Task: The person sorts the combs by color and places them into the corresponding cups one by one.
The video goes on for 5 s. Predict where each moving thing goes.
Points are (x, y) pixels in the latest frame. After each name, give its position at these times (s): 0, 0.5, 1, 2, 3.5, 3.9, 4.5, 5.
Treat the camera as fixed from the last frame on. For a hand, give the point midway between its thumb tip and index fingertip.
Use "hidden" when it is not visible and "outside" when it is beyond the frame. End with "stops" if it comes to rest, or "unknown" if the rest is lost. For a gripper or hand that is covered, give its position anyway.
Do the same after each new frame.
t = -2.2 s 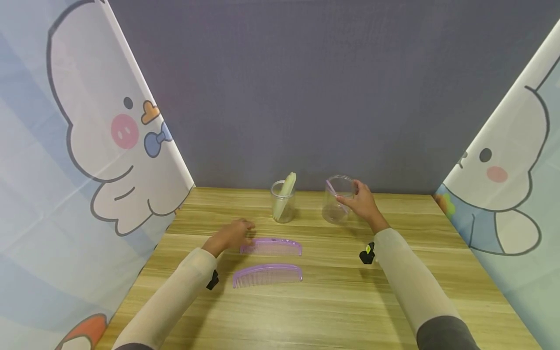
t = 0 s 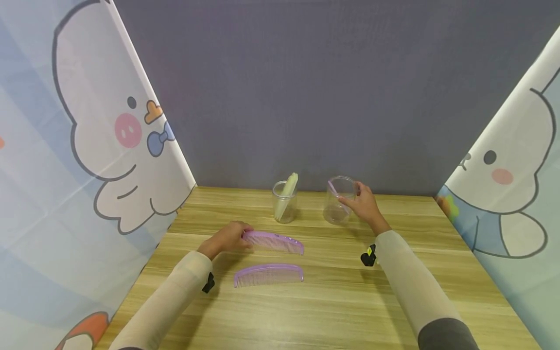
purple comb: (273, 241) (274, 238) (278, 235) (289, 214) (307, 184) (315, 183) (326, 184) (338, 193)
left hand: (249, 244) (254, 238) (258, 234) (268, 216) (287, 184) (298, 181) (313, 177) (314, 189)

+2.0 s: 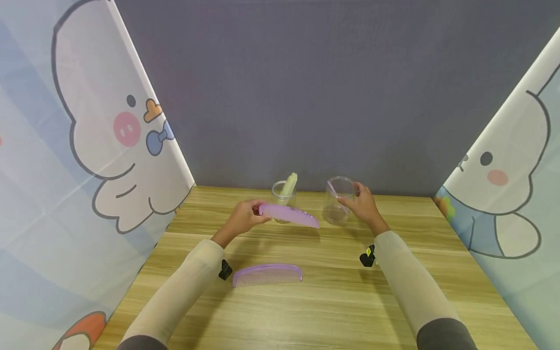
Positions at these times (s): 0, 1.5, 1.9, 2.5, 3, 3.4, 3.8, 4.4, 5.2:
purple comb: (288, 214) (306, 184) (314, 183) (325, 184) (337, 193) stops
left hand: (267, 215) (287, 184) (298, 181) (313, 177) (314, 189) (305, 200) (291, 212) (270, 237) (257, 265)

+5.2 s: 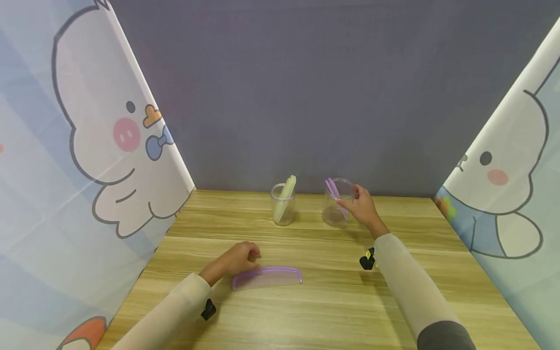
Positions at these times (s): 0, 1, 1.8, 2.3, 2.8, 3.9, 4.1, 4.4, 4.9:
purple comb: (268, 276) (269, 272) (272, 268) (272, 264) (276, 257) (287, 229) (290, 221) (292, 207) (297, 191)
left hand: (257, 267) (247, 280) (244, 275) (247, 269) (252, 259) (268, 229) (269, 221) (271, 207) (277, 191)

